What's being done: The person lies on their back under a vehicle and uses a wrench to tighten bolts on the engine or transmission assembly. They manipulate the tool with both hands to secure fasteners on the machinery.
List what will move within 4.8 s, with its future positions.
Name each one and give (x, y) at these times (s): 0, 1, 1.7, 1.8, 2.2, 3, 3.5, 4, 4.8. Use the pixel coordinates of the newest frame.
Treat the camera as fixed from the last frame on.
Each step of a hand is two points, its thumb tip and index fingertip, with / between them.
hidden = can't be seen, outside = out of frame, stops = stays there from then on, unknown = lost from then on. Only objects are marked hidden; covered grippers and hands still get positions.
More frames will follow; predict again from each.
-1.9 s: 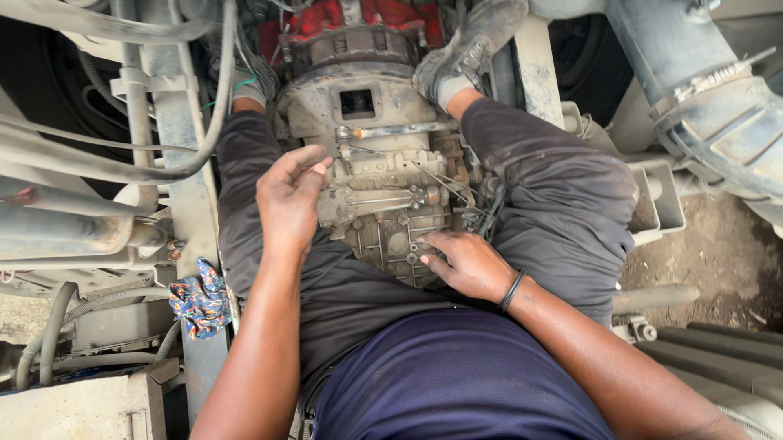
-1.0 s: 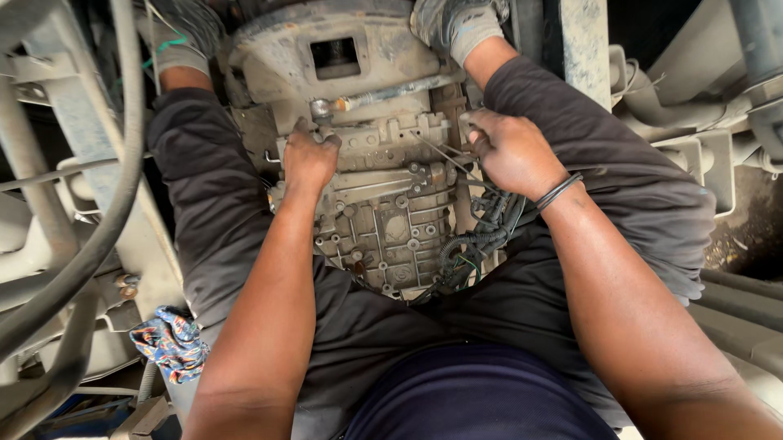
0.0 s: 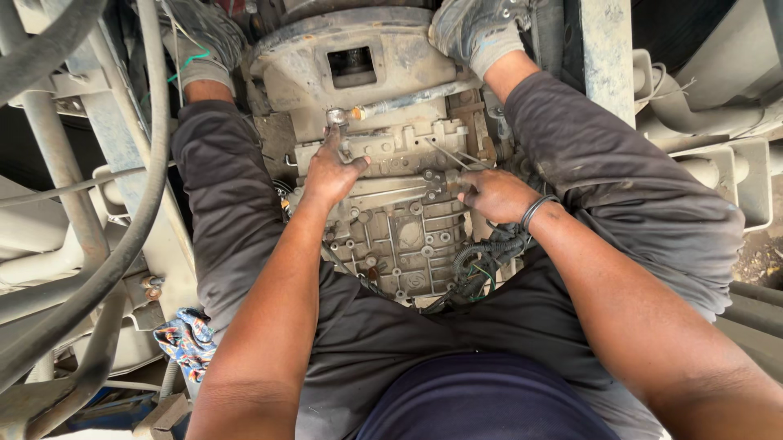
left hand: (368, 162)/(329, 125) (367, 169)/(328, 128) (363, 165)/(330, 127) (362, 166)/(330, 127) (363, 164)/(331, 126) (360, 163)/(331, 125) (358, 159)/(330, 120) (356, 156)/(328, 117) (368, 191)/(344, 155)
right hand: (460, 198)/(462, 180) (434, 209)/(439, 190) (434, 208)/(439, 188) (434, 208)/(439, 187) (435, 208)/(439, 188) (434, 210)/(439, 188) (433, 207)/(437, 187) (430, 205)/(436, 185) (442, 217)/(448, 195)

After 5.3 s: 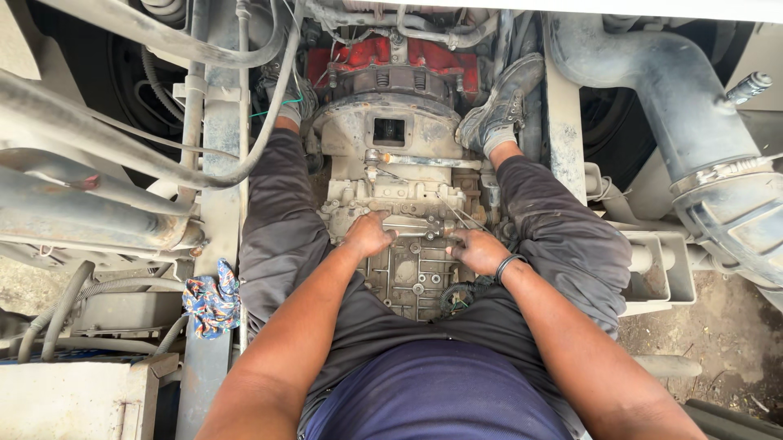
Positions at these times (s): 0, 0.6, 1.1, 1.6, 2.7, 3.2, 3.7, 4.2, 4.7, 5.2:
right hand: (449, 250)/(451, 235) (450, 255)/(456, 242) (436, 286)/(440, 275) (435, 280)/(440, 272) (439, 273)/(446, 261) (439, 271)/(446, 258) (439, 270)/(446, 258) (440, 269)/(446, 255) (440, 268)/(445, 252) (446, 265)/(452, 254)

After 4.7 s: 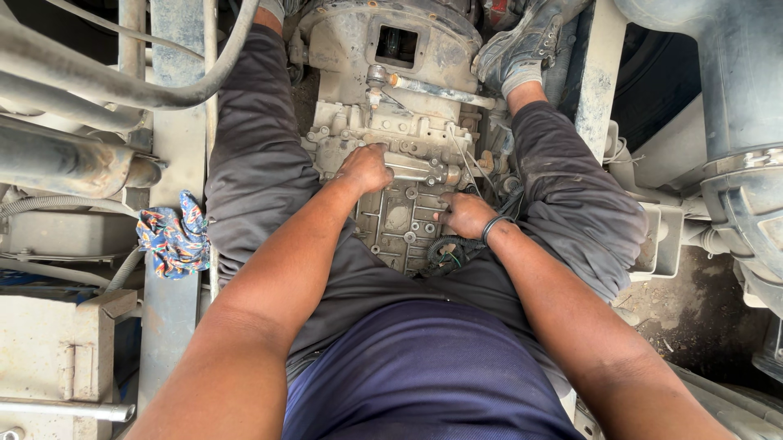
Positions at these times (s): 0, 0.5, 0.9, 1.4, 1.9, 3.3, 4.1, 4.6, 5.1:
grey metal gearbox: (390, 144) (392, 149) (391, 150) (385, 160) (379, 167) (388, 155) (398, 163) (396, 157) (397, 154)
left hand: (383, 173)/(382, 150) (381, 175)/(378, 152) (379, 180)/(376, 155) (381, 182)/(376, 158) (392, 190)/(383, 161) stops
right hand: (434, 217)/(441, 200) (442, 216)/(449, 203) (446, 216)/(453, 199) (447, 223)/(456, 202) (445, 239)/(454, 215) (428, 246)/(439, 226) (406, 283)/(412, 256) (408, 273)/(414, 243) (406, 267)/(414, 240)

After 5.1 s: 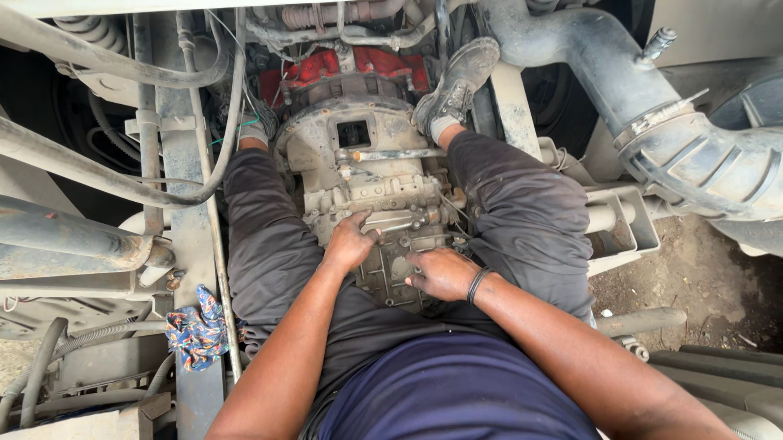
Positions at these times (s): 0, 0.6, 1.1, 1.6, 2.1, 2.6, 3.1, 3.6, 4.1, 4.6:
left hand: (378, 232)/(367, 212) (379, 236)/(367, 216) (378, 240)/(367, 221) (377, 232)/(364, 215) (352, 195)/(341, 194) (349, 211)/(334, 209) (337, 212)/(325, 214) (333, 215)/(329, 227) stops
right hand: (408, 282)/(409, 261) (407, 283)/(407, 259) (410, 281)/(410, 260) (402, 279)/(401, 260) (377, 280)/(373, 274) (395, 288)/(397, 288) (401, 250)/(405, 242) (398, 258)/(405, 252) (399, 258)/(405, 251) (395, 264)/(400, 256)

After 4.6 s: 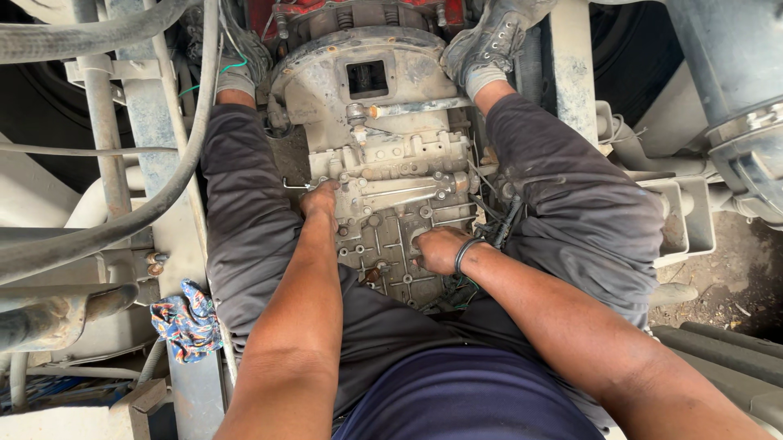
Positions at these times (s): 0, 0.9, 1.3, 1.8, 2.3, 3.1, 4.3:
left hand: (338, 182)/(325, 199) (342, 188)/(328, 204) (349, 192)/(330, 201) stops
right hand: (414, 264)/(420, 251) (423, 251)/(429, 238) (420, 234)/(424, 209) (418, 222)/(429, 197) (420, 224)/(433, 199) (421, 229)/(431, 204) (426, 174)/(430, 165)

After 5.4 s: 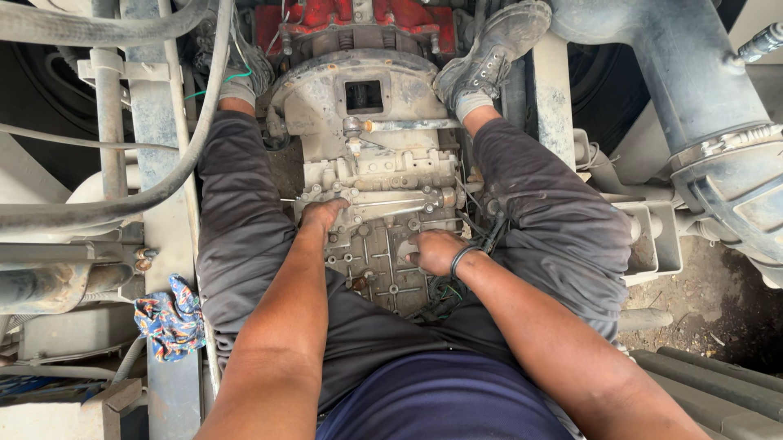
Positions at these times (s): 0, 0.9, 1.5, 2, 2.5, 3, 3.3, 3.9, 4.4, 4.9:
left hand: (348, 201)/(328, 209) (348, 200)/(329, 208) (350, 203)/(327, 210) (350, 202)/(326, 208) (351, 200)/(327, 208) (347, 193)/(327, 202) (346, 192)/(326, 201) (327, 180)/(323, 192) (314, 179)/(317, 189) (338, 181)/(321, 188)

